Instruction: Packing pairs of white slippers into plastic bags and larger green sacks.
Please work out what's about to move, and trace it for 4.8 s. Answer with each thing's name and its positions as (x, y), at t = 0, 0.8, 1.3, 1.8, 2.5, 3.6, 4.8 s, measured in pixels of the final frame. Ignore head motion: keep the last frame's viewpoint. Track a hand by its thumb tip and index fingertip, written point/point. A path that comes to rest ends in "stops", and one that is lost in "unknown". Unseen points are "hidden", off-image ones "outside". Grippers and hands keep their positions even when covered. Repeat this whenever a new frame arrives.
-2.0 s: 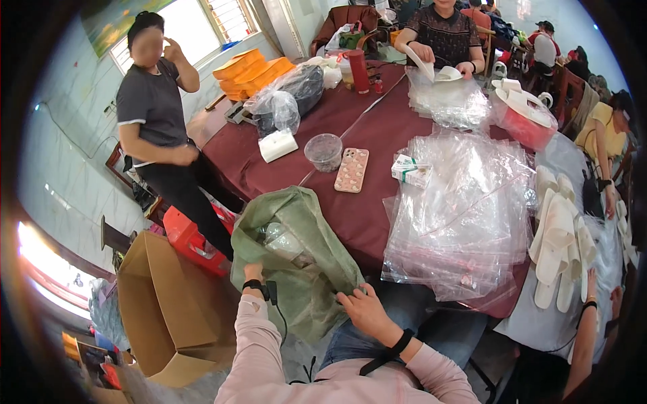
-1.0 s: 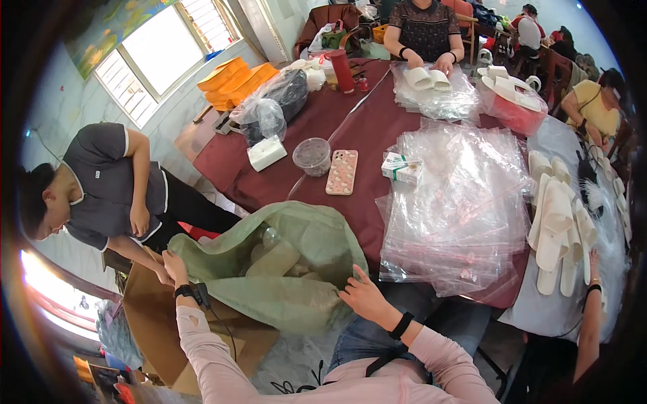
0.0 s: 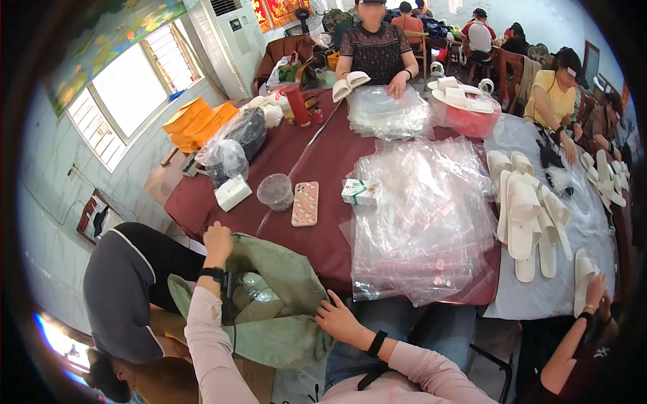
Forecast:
green woven sack: (263, 300) (276, 291) (278, 298) (284, 301) (251, 292) (294, 303) (294, 303)
white tissue pack: (233, 193) (233, 189) (249, 164) (320, 175) (311, 179) stops
bundle of labels with green band: (360, 192) (360, 192) (360, 192) (360, 192) (360, 192) (360, 186) (384, 182)
clear plastic bag: (420, 217) (420, 217) (420, 217) (420, 217) (404, 206) (426, 220) (436, 215)
left hand: (228, 238)/(228, 236) (230, 206)/(230, 199) (246, 186)/(245, 185) (326, 178)/(329, 173) (400, 250)/(405, 224) (354, 199)/(354, 177) (405, 272)/(405, 251)
right hand: (324, 323)/(320, 320) (343, 336)/(337, 331) (343, 338)/(336, 333) (338, 343)/(329, 338) (338, 343)/(329, 337) (396, 258)/(403, 237) (484, 252)/(499, 236)

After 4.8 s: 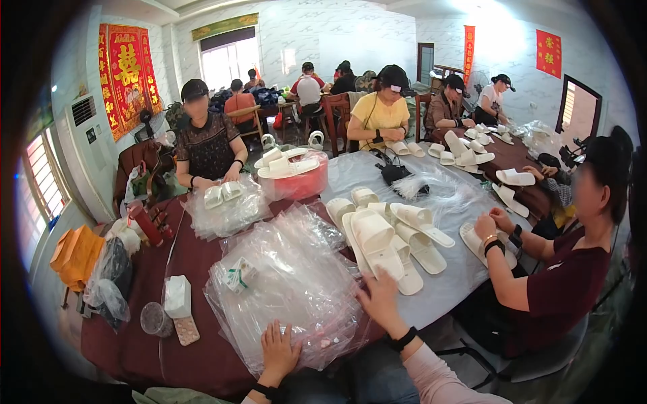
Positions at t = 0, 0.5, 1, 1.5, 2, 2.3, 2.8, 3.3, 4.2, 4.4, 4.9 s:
pair of white slippers: (378, 245) (380, 245) (355, 264) (361, 291) (366, 298) (368, 299) (367, 298) (362, 334) (338, 374) stops
right hand: (359, 292)/(365, 272) (369, 271)/(381, 249) (343, 317)/(353, 290) (365, 338)/(361, 313) (380, 338)/(376, 320) (369, 322)/(367, 312) (360, 314)/(355, 302) (371, 357)/(363, 338) (349, 390)/(332, 378) stops

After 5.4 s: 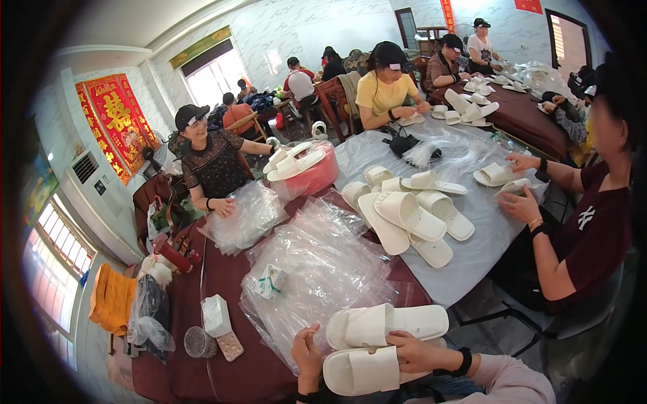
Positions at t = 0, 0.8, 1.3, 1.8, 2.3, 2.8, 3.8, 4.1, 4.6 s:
bundle of labels with green band: (270, 282) (270, 282) (270, 282) (270, 282) (270, 282) (279, 296) (261, 285) (279, 283) (279, 298)
pair of white slippers: (382, 347) (378, 350) (379, 328) (371, 325) (358, 303) (354, 311) (373, 309) (370, 309) (367, 306)
clear plastic bag: (315, 290) (317, 292) (317, 294) (318, 300) (322, 302) (330, 304) (348, 300) stops
left hand: (310, 333)/(313, 332) (326, 337)/(324, 325) (318, 337)/(316, 320) (325, 335)/(322, 316) (357, 342)/(357, 323) (298, 309)/(274, 300) (272, 295)/(252, 298) (294, 290)/(272, 286) (280, 305)/(266, 294)
right hand: (391, 367)/(375, 356) (386, 371)/(373, 361) (379, 356)/(368, 343) (363, 346)/(359, 335) (346, 328)/(348, 319) (359, 340)/(346, 313) (370, 312)/(372, 301) (370, 315)/(375, 305) (370, 311)/(374, 299)

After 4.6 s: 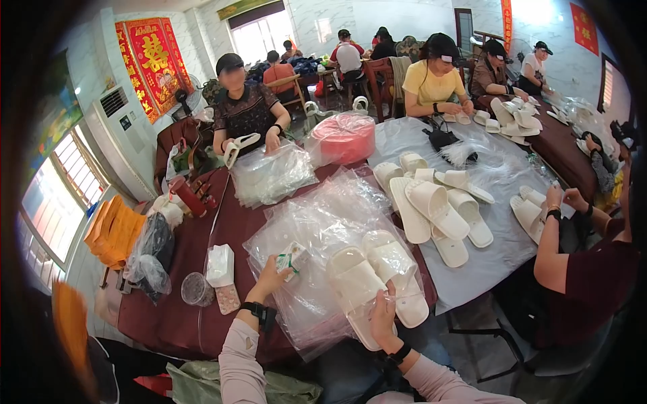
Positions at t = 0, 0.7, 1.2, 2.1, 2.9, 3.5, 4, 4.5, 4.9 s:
bundle of labels with green band: (291, 260) (276, 233) (278, 241) stops
pair of white slippers: (377, 288) (380, 291) (379, 290) (367, 289) (367, 278) (366, 276) (365, 273) (364, 271) (365, 267)
left hand: (290, 268)/(278, 254) (282, 244)/(263, 238) (324, 285)/(302, 267) (333, 302)/(336, 292) (345, 313)/(340, 297) (344, 312)/(342, 302) stops
right hand: (379, 293)/(385, 282) (373, 295)/(377, 289) (371, 294)/(369, 293) (356, 339)/(358, 310) (351, 322)/(345, 303) (377, 337)/(383, 305) (384, 334)/(388, 302) (383, 330)/(383, 294) (385, 323)/(395, 288)

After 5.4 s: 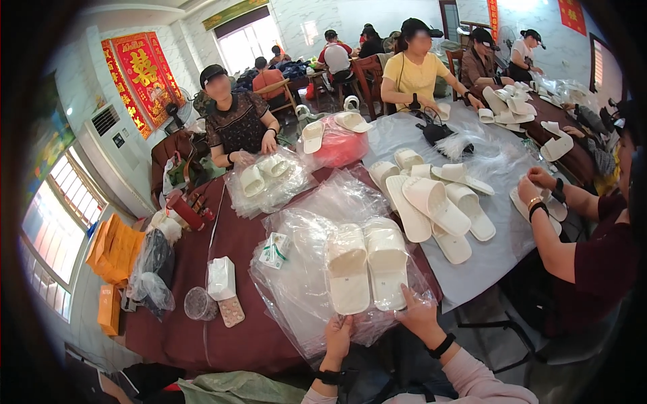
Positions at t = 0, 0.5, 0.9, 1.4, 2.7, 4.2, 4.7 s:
left hand: (351, 315)/(352, 313) (352, 315)/(356, 314) (346, 317)/(350, 314) (351, 316)/(355, 315) (355, 317)/(358, 318) (351, 321)/(357, 320) (358, 328)/(362, 319)
right hand: (390, 312)/(403, 283) (400, 298)/(409, 286) (375, 310)/(381, 300) (362, 317)/(370, 306) (361, 316)/(371, 308) (379, 346)/(382, 325) (429, 288)/(442, 279)

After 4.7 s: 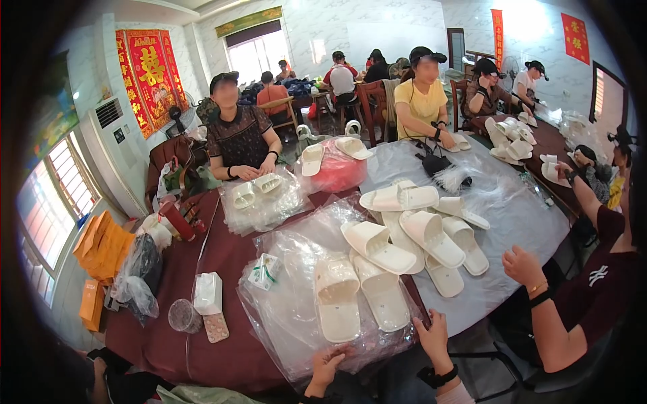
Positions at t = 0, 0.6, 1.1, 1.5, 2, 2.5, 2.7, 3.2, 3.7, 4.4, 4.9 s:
green woven sack: (217, 396) (217, 396) (217, 396) (217, 396) (217, 396) (217, 396) (217, 396) (217, 396) (217, 396) (217, 396) outside
pair of white slippers: (360, 294) (361, 294) (364, 295) (364, 297) (362, 300) (364, 303) (363, 303) (371, 303) (386, 309) (354, 343) (269, 402)
clear plastic bag: (362, 306) (363, 304) (366, 305) (366, 306) (366, 309) (367, 310) (366, 309) (372, 309) (388, 312) (356, 344) (271, 402)
left hand: (343, 355)/(348, 346) (346, 356)/(350, 347) (345, 355)/(352, 348) (343, 355)/(353, 350) (342, 352)/(348, 352) (342, 354)/(345, 356) (341, 353)/(343, 357) (354, 352)/(356, 351) (403, 384)/(401, 372) outside outside
right hand: (417, 319)/(431, 311) (421, 323)/(427, 322) (431, 321)/(431, 323) (432, 322)/(431, 326) (422, 321)/(426, 325) (413, 329)/(410, 322) (401, 330)/(397, 326) (399, 334)/(385, 333) (409, 336)/(396, 331) (407, 377)/(403, 365) outside/(298, 402)

